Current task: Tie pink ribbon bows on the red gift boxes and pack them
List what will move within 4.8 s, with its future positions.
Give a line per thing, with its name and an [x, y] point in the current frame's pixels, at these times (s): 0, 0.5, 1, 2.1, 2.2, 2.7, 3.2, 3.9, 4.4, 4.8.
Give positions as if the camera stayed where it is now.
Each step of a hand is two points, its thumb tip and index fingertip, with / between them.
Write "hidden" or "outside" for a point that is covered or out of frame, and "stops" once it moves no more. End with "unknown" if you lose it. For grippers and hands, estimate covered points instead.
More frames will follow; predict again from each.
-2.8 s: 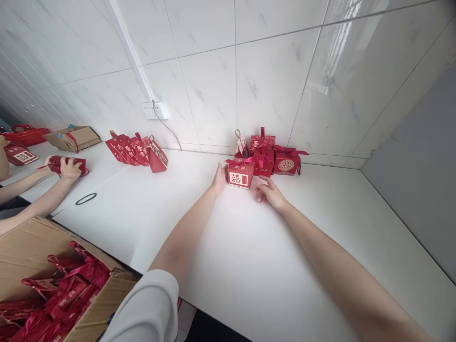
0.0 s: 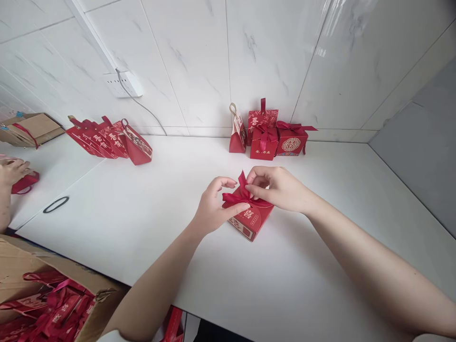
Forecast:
red gift box with ribbon bow and double-happiness label: [250, 212] [254, 217] [253, 218] [258, 218] [258, 218] [245, 214] [253, 206] [261, 203] stops
left hand: [247, 205]/[237, 188] [253, 204]/[253, 201] [253, 204]/[254, 203] [259, 209]/[255, 211] [257, 210]/[254, 210] [225, 179]/[226, 184] [235, 205]/[239, 181] [234, 198]/[234, 187] [245, 201]/[245, 198] [250, 195]/[251, 205]
right hand: [250, 190]/[251, 191] [245, 191]/[246, 194] [239, 187]/[243, 191] [284, 207]/[302, 211] [285, 205]/[303, 211] [266, 194]/[271, 200] [258, 191]/[247, 198] [258, 189]/[258, 193] [269, 179]/[263, 181] [272, 176]/[271, 184]

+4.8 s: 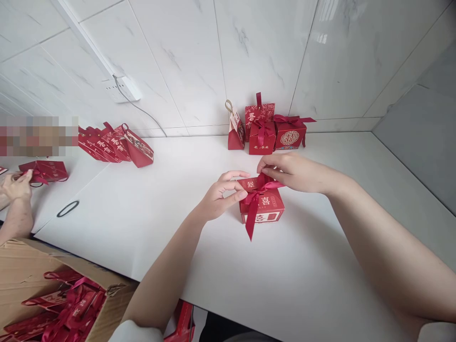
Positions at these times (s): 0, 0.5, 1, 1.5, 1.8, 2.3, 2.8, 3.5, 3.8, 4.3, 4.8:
red gift box with ribbon bow and double-happiness label: [261, 199] [262, 201] [246, 207] [244, 207] [242, 206] [240, 199] [241, 197] [241, 200] [246, 201] stops
left hand: [246, 191]/[248, 201] [247, 193]/[257, 196] [229, 180]/[230, 199] [228, 187]/[224, 199] [227, 186]/[222, 199] [224, 184]/[219, 196] [223, 185]/[221, 195] [226, 182]/[233, 188] [244, 193]/[242, 192] [239, 195]/[240, 195] [239, 197]/[240, 197]
right hand: [267, 172]/[267, 180] [265, 179]/[266, 184] [265, 185]/[257, 186] [262, 206]/[259, 203] [255, 193]/[246, 196] [251, 187]/[250, 194] [256, 184]/[257, 193] [254, 163]/[258, 175] [253, 187]/[260, 190] [255, 178]/[249, 181] [253, 176]/[250, 177]

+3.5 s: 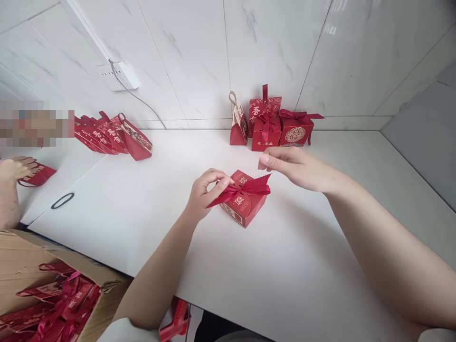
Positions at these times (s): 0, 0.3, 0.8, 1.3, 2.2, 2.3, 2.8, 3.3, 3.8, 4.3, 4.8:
left hand: [228, 179]/[234, 185] [246, 191]/[244, 190] [240, 193]/[241, 192] [240, 195]/[242, 194] [234, 188]/[238, 190] [229, 184]/[238, 189] [232, 194]/[237, 192] [235, 195]/[237, 195] [238, 192]/[236, 194] [240, 193]/[236, 195] [235, 189]/[230, 191]
right hand: [259, 160]/[262, 172] [256, 185]/[263, 189] [259, 175]/[253, 179] [256, 173]/[253, 175] [250, 196]/[261, 203] [247, 190]/[261, 199] [248, 190]/[242, 193] [244, 188]/[243, 197] [254, 194]/[256, 204] [258, 200]/[269, 215] [243, 220]/[244, 213]

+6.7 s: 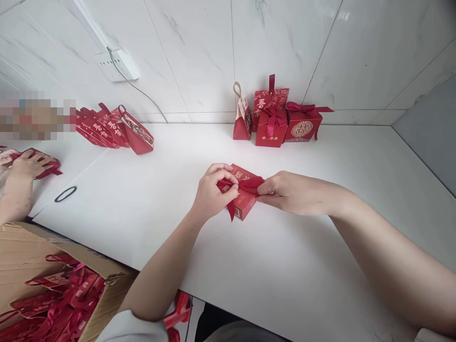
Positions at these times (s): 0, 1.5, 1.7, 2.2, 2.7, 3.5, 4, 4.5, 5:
left hand: [235, 186]/[237, 186] [226, 201]/[222, 210] [225, 204]/[223, 213] [217, 209]/[220, 218] [212, 218]/[217, 222] [223, 205]/[216, 215] [220, 214]/[207, 225] [221, 179]/[209, 194] [225, 183]/[209, 195]
right hand: [260, 200]/[284, 202] [246, 184]/[243, 186] [246, 184]/[244, 188] [243, 187]/[243, 192] [241, 188]/[241, 190] [240, 189]/[238, 190] [240, 190]/[238, 193] [252, 164]/[273, 183] [249, 181]/[276, 185]

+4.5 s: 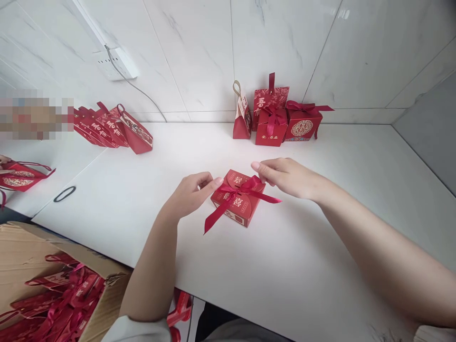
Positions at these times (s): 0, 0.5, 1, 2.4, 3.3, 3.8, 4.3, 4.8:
red gift box with ribbon bow and double-happiness label: [238, 198] [238, 198] [240, 194] [240, 189] [238, 190] [236, 186] [241, 169] [233, 172]
left hand: [220, 179]/[208, 194] [225, 182]/[209, 195] [226, 179]/[210, 191] [223, 178]/[217, 192] [228, 175]/[234, 179] [215, 165]/[223, 176] [234, 182]/[228, 159] [205, 171]/[209, 146]
right hand: [251, 164]/[273, 183] [248, 181]/[276, 184] [252, 180]/[281, 178] [254, 168]/[273, 177] [246, 186]/[246, 165] [248, 205]/[241, 159] [252, 175]/[248, 154] [244, 194]/[255, 149]

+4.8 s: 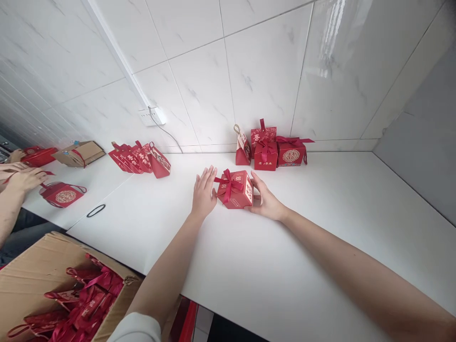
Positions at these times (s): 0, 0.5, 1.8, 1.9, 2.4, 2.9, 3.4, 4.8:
red gift box with ribbon bow and double-happiness label: [236, 189] [234, 191] [240, 183] [239, 182] [238, 183] [238, 182] [241, 178] [233, 181]
left hand: [214, 189]/[217, 169] [219, 191]/[222, 194] [230, 189]/[229, 181] [228, 187]/[229, 180] [229, 188]/[230, 182] [226, 188]/[230, 181] [226, 187]/[226, 177] [225, 184]/[227, 178]
right hand: [245, 208]/[253, 171] [245, 211]/[250, 175] [248, 195]/[250, 172] [247, 193]/[249, 172] [247, 193]/[249, 173] [250, 189]/[246, 176] [257, 182]/[246, 179] [248, 190]/[248, 173]

